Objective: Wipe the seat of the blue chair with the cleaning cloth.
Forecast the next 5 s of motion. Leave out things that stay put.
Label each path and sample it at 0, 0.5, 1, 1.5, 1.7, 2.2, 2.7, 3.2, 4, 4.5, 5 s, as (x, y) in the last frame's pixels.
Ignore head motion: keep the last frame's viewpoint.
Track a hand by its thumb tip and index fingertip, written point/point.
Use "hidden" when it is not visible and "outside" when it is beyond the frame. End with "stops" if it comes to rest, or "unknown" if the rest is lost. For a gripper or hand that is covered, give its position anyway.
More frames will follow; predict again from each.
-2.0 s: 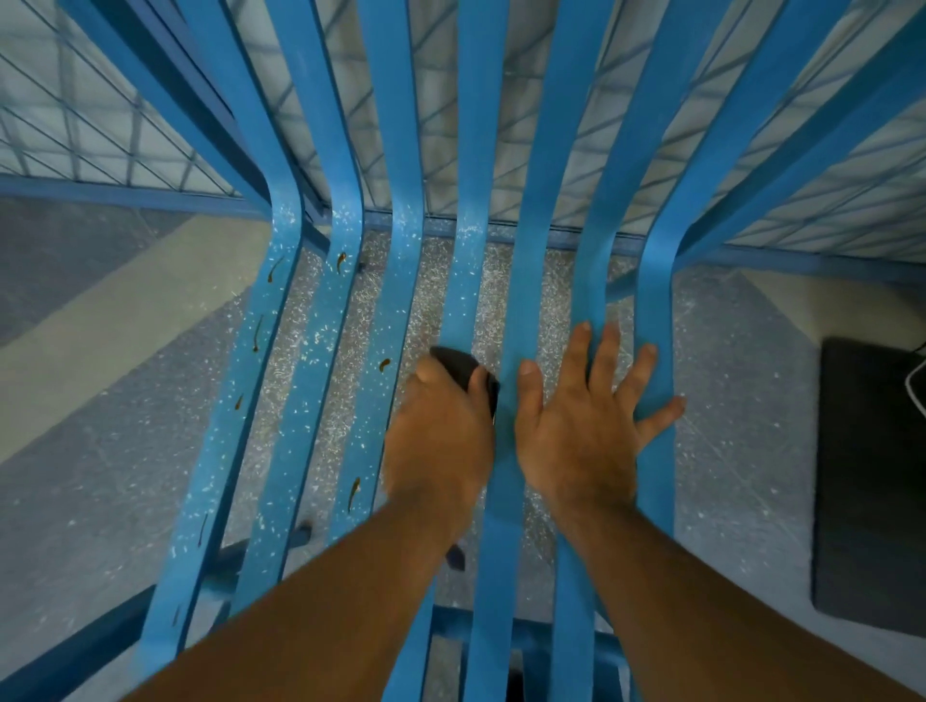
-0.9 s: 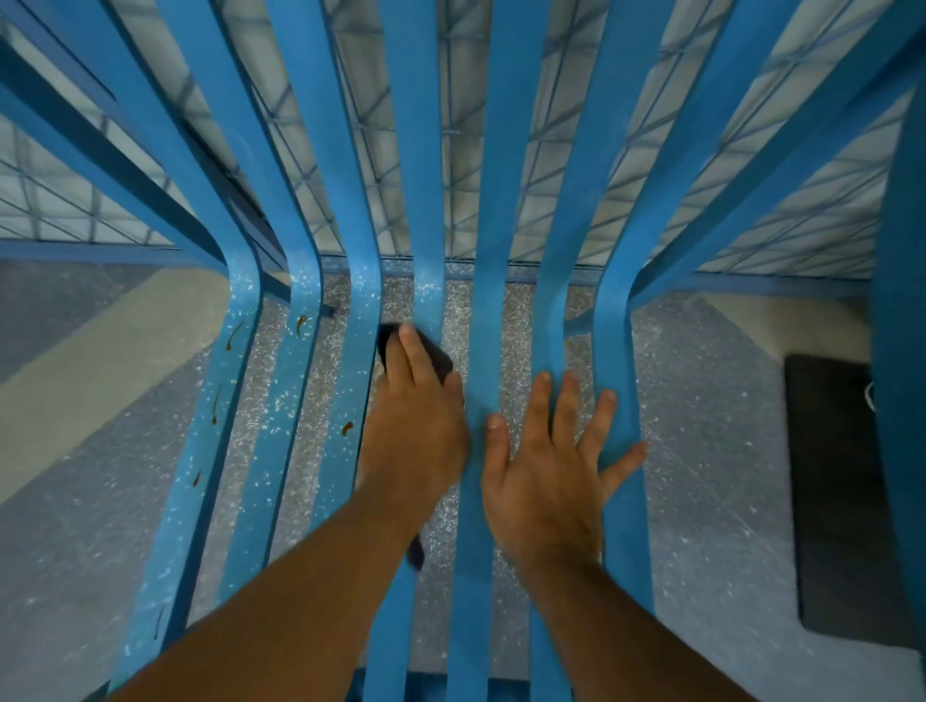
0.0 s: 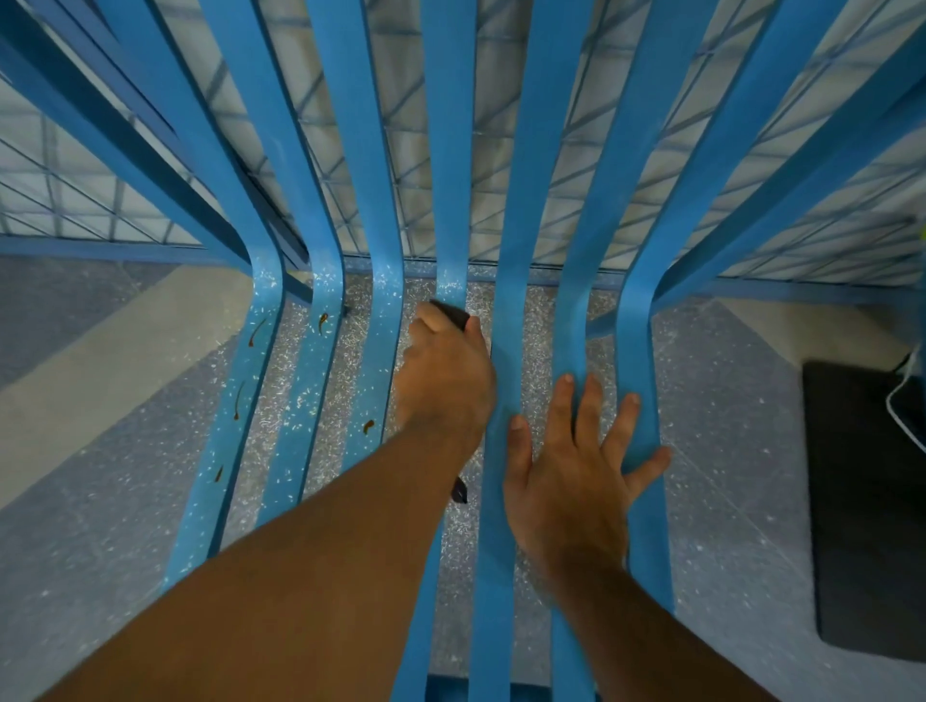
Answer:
dark cleaning cloth: (453, 317) (455, 300) (460, 298) (462, 273) (465, 245) (460, 312) (455, 326) (458, 318) (427, 599) outside outside
left hand: (472, 316)/(429, 308) (475, 300)/(431, 297) (477, 289)/(444, 304) (481, 252)/(454, 277) (482, 216)/(449, 224) (483, 304)/(449, 313) (476, 318)/(449, 329) (471, 309)/(438, 316) (443, 600)/(376, 535) outside outside
right hand: (523, 418)/(570, 374) (522, 417)/(568, 373) (521, 418)/(568, 380) (522, 420)/(566, 391) (523, 421)/(567, 392) (520, 420)/(566, 394) (519, 420)/(566, 384) (519, 419)/(567, 378) (519, 438)/(563, 383) outside/(415, 701) outside

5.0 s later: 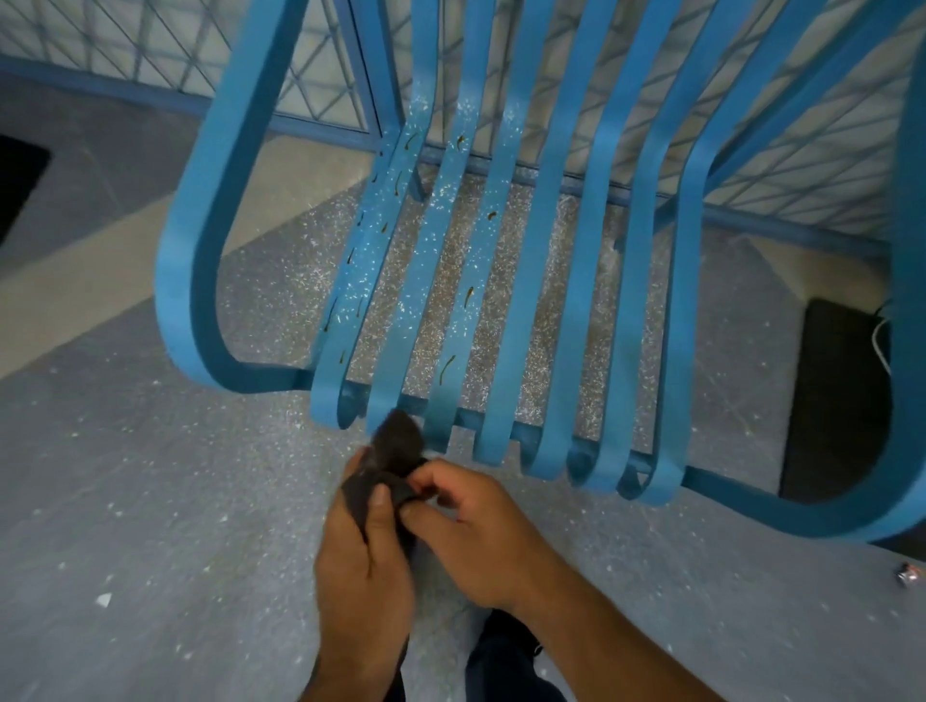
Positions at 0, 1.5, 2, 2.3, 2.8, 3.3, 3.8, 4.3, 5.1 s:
dark cleaning cloth: (389, 475) (479, 389) (451, 381) (457, 382) (458, 364) (466, 341) (469, 331) (473, 305) (475, 292)
left hand: (380, 497)/(373, 446) (463, 348)/(444, 375) (463, 405)/(431, 361) (484, 381)/(434, 356) (476, 374)/(433, 346) (483, 355)/(432, 317) (491, 317)/(447, 323) (493, 285)/(458, 310) (495, 291)/(454, 285)
right hand: (401, 498)/(393, 502) (541, 313)/(559, 290) (538, 313)/(560, 288) (537, 315)/(560, 289) (538, 315)/(560, 289) (537, 314)/(560, 287) (536, 314)/(558, 289) (536, 313)/(560, 290) (542, 311)/(572, 282)

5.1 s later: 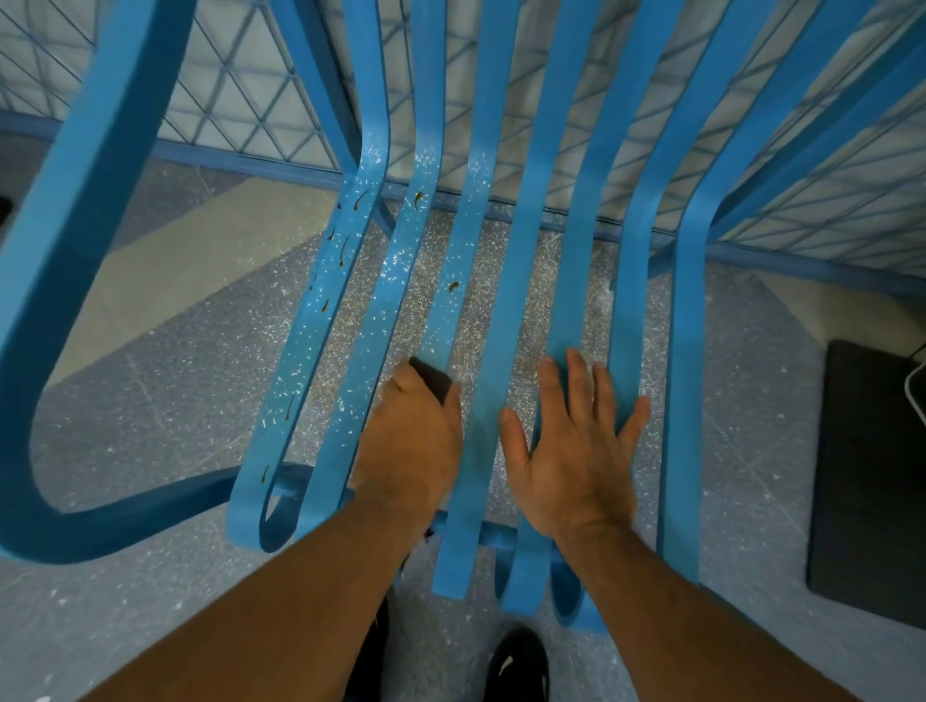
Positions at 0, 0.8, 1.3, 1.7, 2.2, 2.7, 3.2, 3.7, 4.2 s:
dark cleaning cloth: (431, 381) (445, 337) (446, 327) (449, 321) (463, 265) (465, 252) (471, 233) (475, 221) (481, 202)
left hand: (453, 383)/(408, 372) (462, 351)/(414, 315) (466, 340)/(419, 317) (471, 321)/(424, 315) (483, 263)/(442, 257) (487, 251)/(443, 249) (488, 252)/(447, 222) (492, 221)/(451, 210) (502, 181)/(467, 214)
right hand: (510, 408)/(549, 365) (521, 297)/(567, 256) (519, 297)/(567, 256) (519, 282)/(569, 252) (520, 282)/(567, 253) (524, 281)/(568, 253) (523, 281)/(563, 258) (523, 287)/(562, 266) (541, 225)/(600, 204)

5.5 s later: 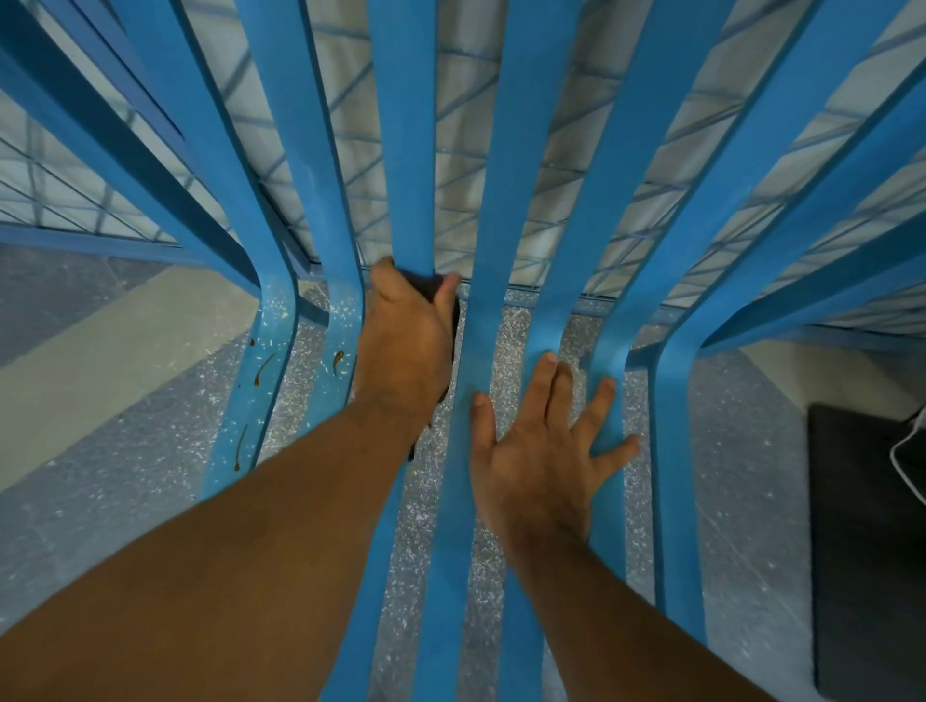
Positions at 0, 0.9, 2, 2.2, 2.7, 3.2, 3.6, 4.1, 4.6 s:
dark cleaning cloth: (425, 288) (424, 265) (415, 372) (427, 315) (418, 378) (377, 557) outside outside outside
left hand: (452, 271)/(410, 271) (453, 245)/(404, 240) (437, 385)/(394, 379) (450, 310)/(410, 327) (431, 387)/(371, 357) (395, 595)/(333, 522) outside/(305, 675) outside outside
right hand: (485, 392)/(557, 351) (485, 391)/(556, 350) (493, 397)/(552, 361) (489, 399)/(549, 363) (495, 392)/(559, 351) (426, 508)/(423, 475) outside outside outside

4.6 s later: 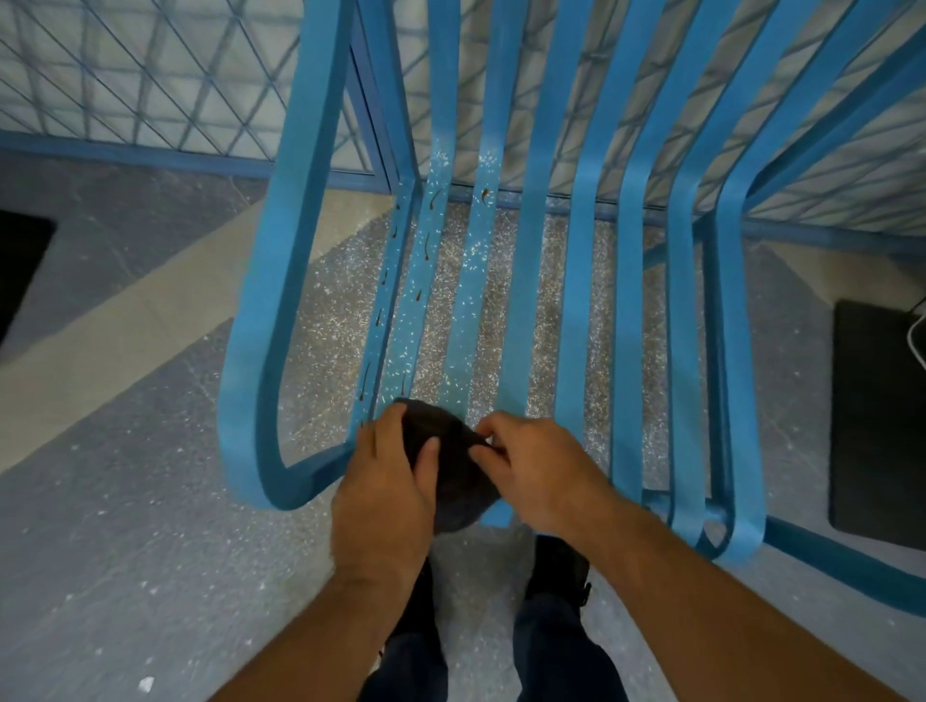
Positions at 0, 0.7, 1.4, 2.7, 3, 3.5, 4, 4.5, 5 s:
dark cleaning cloth: (450, 466) (471, 385) (466, 346) (482, 281) (483, 263) (483, 242) (486, 227) (493, 196) (496, 180)
left hand: (435, 444)/(411, 412) (482, 374)/(440, 376) (486, 358)/(438, 332) (494, 263)/(470, 286) (499, 254)/(468, 262) (503, 243)/(468, 234) (504, 229)/(462, 214) (507, 182)/(477, 202) (505, 160)/(483, 189)
right hand: (467, 445)/(474, 437) (571, 324)/(579, 305) (579, 302)/(624, 266) (565, 269)/(602, 242) (568, 270)/(602, 239) (574, 270)/(604, 238) (571, 262)/(601, 237) (568, 213)/(601, 189) (567, 212)/(603, 186)

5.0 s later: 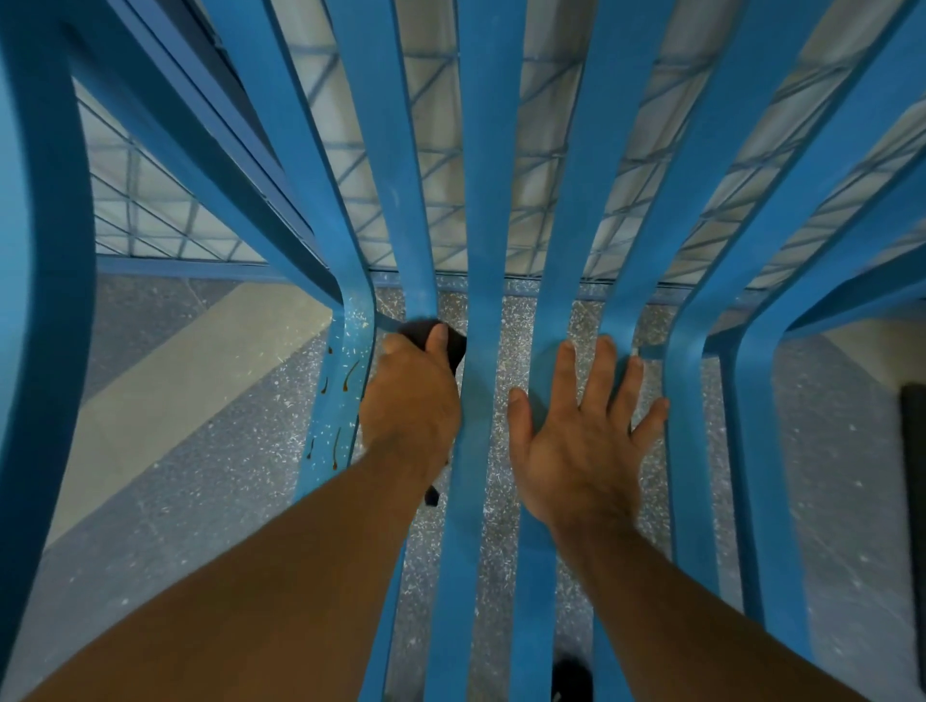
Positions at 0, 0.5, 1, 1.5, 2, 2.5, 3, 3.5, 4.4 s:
dark cleaning cloth: (430, 340) (434, 278) (436, 353) (434, 278) (422, 365) (432, 283) (415, 438) (382, 579) outside
left hand: (436, 321)/(417, 346) (441, 256)/(402, 252) (425, 326)/(420, 348) (449, 261)/(403, 257) (444, 355)/(408, 356) (455, 265)/(405, 266) (431, 434)/(394, 421) (377, 587)/(369, 542) outside
right hand: (521, 391)/(572, 342) (523, 391)/(572, 342) (523, 391)/(571, 346) (522, 393)/(570, 348) (522, 391)/(572, 345) (521, 394)/(570, 346) (524, 390)/(573, 339) (442, 552)/(449, 506) outside

